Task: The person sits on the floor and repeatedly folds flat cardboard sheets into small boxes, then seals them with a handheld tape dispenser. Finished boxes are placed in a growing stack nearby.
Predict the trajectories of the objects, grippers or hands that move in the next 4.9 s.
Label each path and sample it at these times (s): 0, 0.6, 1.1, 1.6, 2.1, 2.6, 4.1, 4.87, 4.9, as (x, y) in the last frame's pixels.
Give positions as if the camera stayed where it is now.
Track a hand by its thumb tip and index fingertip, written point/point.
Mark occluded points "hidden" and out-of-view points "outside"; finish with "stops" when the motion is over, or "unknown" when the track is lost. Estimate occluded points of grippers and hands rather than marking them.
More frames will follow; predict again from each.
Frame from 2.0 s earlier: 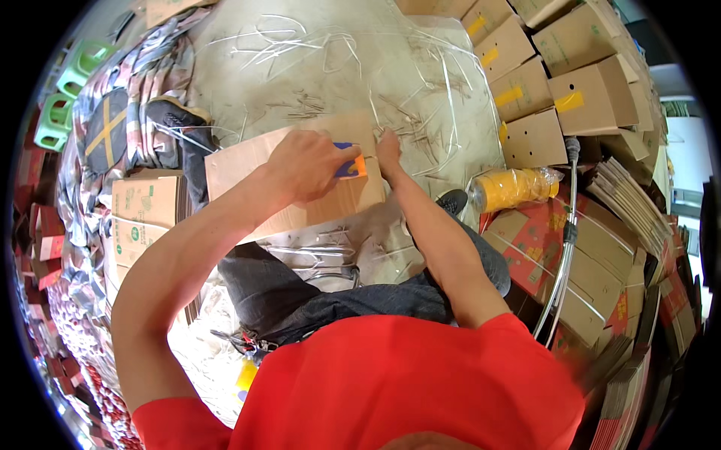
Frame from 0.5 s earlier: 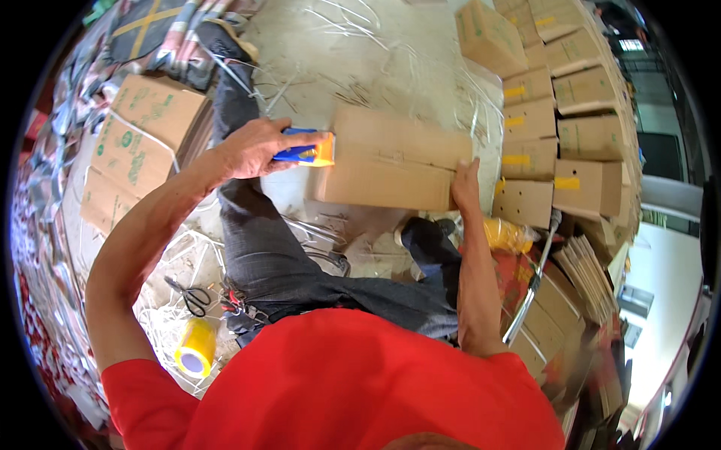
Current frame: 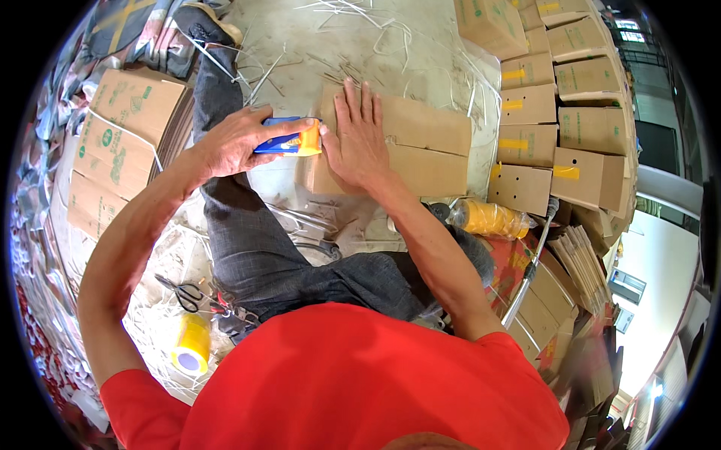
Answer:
blue and orange tape dispenser: (291, 137) (326, 131) (311, 136) (307, 95) (303, 99) (294, 112) (262, 122) (198, 277) (198, 271)
brown cardboard box with green print: (392, 146) (407, 146) (400, 148) (405, 141) (403, 145) (402, 147) (442, 146) (422, 152) (424, 155)
left hand: (273, 157)/(314, 123) (318, 153)/(344, 120) (300, 152)/(328, 132) (317, 135)/(322, 128) (315, 100)/(294, 80) (307, 111)/(284, 97) (285, 146)/(256, 108) (205, 238)/(187, 225) (202, 223)/(187, 212)
right hand: (323, 131)/(338, 94) (471, 137)/(490, 139) (473, 140)/(493, 144) (471, 136)/(491, 139) (472, 135)/(490, 138) (474, 135)/(492, 139) (504, 185)/(496, 176) stops

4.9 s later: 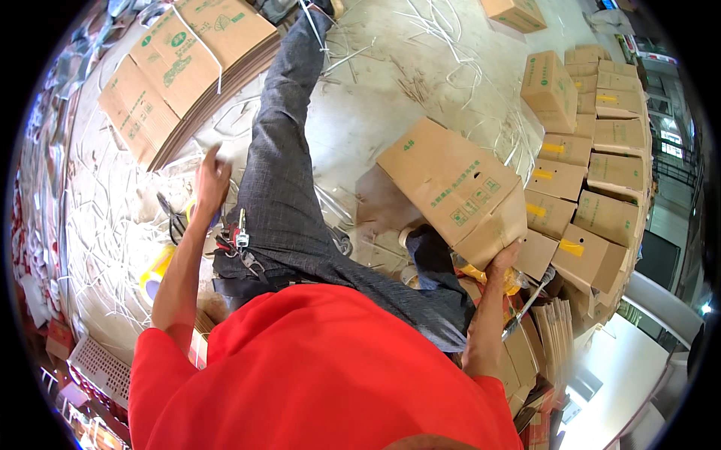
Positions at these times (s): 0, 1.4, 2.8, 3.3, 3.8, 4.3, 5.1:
brown cardboard box with green print: (455, 189) (660, 77) (570, 26) stops
brown cardboard box with green print: (180, 70) (180, 70) (179, 61) outside (631, 267) (495, 240) (466, 223)
left hand: (230, 164)/(219, 147) (547, 50)/(539, 2) (184, 154)/(170, 130) (151, 115)/(149, 95) (362, 154)/(380, 127) (370, 194)/(361, 182) (375, 173)/(373, 164)
right hand: (520, 238)/(510, 230) (517, 223)/(525, 219) (449, 177)/(452, 164) (456, 184)/(460, 172) (566, 210)/(564, 194) (529, 226)/(518, 216) (503, 233)/(497, 226)

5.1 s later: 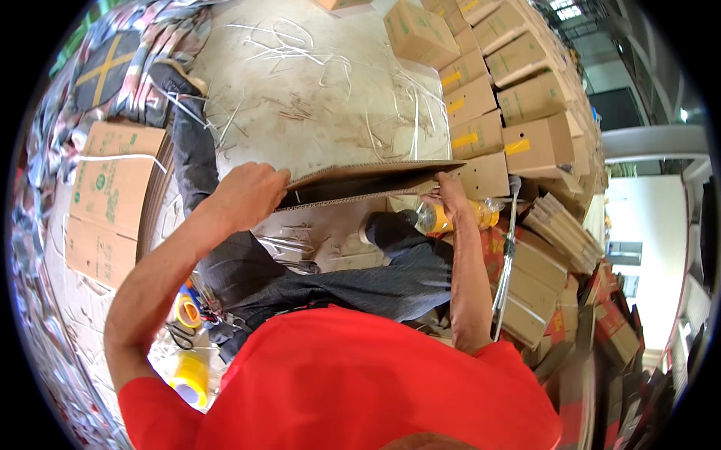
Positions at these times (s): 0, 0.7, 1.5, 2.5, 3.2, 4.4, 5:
brown cardboard box with green print: (366, 182) (327, 151) (328, 157) (320, 166) (314, 169) (324, 169) (313, 165)
left hand: (278, 192)/(273, 187) (302, 172)/(292, 155) (316, 172)/(302, 154) (352, 167)/(371, 154) (351, 170)/(367, 152) (210, 286)/(192, 282) (191, 305)/(183, 307)
right hand: (435, 175)/(429, 174) (353, 167)/(368, 153) (380, 178)/(385, 169) (376, 180)/(389, 164) (381, 180)/(382, 169) (402, 152)/(393, 154) (388, 159)/(379, 160)

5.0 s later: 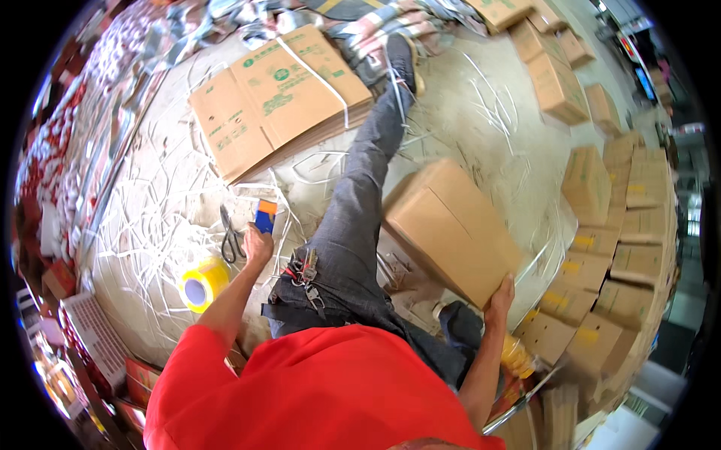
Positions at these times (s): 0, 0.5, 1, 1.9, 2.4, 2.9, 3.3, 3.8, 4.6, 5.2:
blue and orange tape dispenser: (264, 219) (541, 260) (545, 283) (545, 284) (548, 296) (548, 298) (547, 297) (544, 293) (539, 284) (537, 275)
brown cardboard box with green print: (453, 228) (434, 221) (423, 213) (431, 218) (431, 218) (431, 218) (431, 218) (431, 218) (459, 234) (411, 217)
left hand: (263, 235)/(255, 229) (473, 250)/(486, 214) (478, 255)/(497, 233) (479, 256)/(498, 235) (476, 258)/(517, 259) (475, 255)/(510, 263) (478, 258)/(509, 263) (480, 260)/(504, 263) (473, 255)/(499, 258) (487, 259)/(501, 261)
right hand: (509, 274)/(500, 267) (497, 264)/(489, 259) (498, 263)/(498, 257) (503, 261)/(487, 262) (502, 266)/(489, 266) (510, 289)/(499, 295) (501, 288)/(491, 294) (464, 262)/(454, 264) (501, 240)/(498, 223) (457, 244)/(461, 248)

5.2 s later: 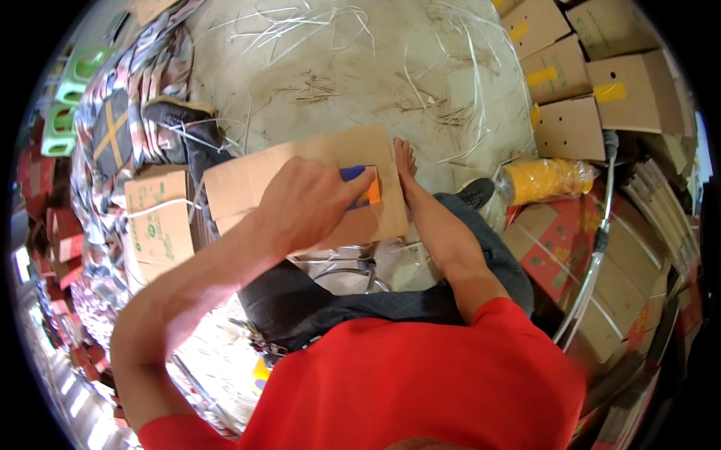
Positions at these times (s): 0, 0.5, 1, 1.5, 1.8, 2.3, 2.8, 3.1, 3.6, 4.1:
blue and orange tape dispenser: (358, 187) (345, 205) (213, 225) (200, 244) (258, 198) (285, 179) (276, 164) (289, 208) (187, 289) (255, 293)
brown cardboard box with green print: (306, 193) (303, 195) (308, 189) (341, 172) (412, 147) (410, 154) (416, 154) (420, 154) (411, 143) (425, 138)
left hand: (341, 195)/(364, 171) (353, 189)/(368, 167) (215, 217)/(236, 199) (230, 230)/(233, 202) (298, 192)/(302, 164) (311, 189)/(320, 165) (330, 165)/(327, 169) (318, 199)/(319, 186) (218, 277)/(188, 275) (275, 291)/(258, 281)
right hand: (384, 147)/(396, 141) (383, 145)/(381, 156) (395, 146)/(392, 161) (437, 130)/(422, 138) (506, 122)/(502, 132) (516, 132)/(506, 136) (515, 135)/(507, 141) (528, 136)/(518, 137) (504, 119)/(495, 126) (514, 123)/(518, 130)

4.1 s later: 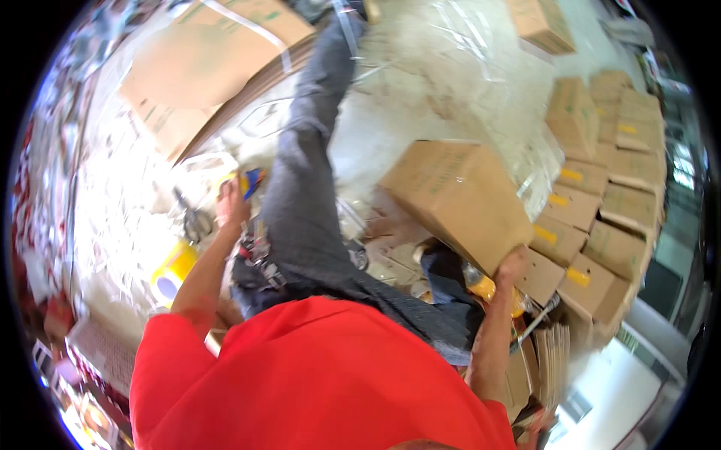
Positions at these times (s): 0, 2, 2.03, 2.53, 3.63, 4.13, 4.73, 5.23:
brown cardboard box with green print: (460, 202) (459, 198) (461, 198) (448, 203) outside outside outside hidden
flattened cardboard box with green print: (208, 70) (208, 70) (208, 70) (208, 70) (208, 70) (203, 54) (255, 31) (548, 218)
left hand: (243, 197)/(239, 173) (411, 165)/(402, 160) (414, 165)/(406, 160) (500, 172)/(500, 156) (208, 136)/(181, 106) (208, 148)/(187, 128) (187, 130)/(174, 119) (440, 190)/(424, 172)
right hand: (519, 247)/(513, 251) (524, 249)/(509, 242) (522, 252)/(508, 245) (515, 249)/(517, 244) (479, 225)/(479, 216) (469, 206)/(470, 198) (465, 164)/(469, 153) (576, 229)/(569, 211)

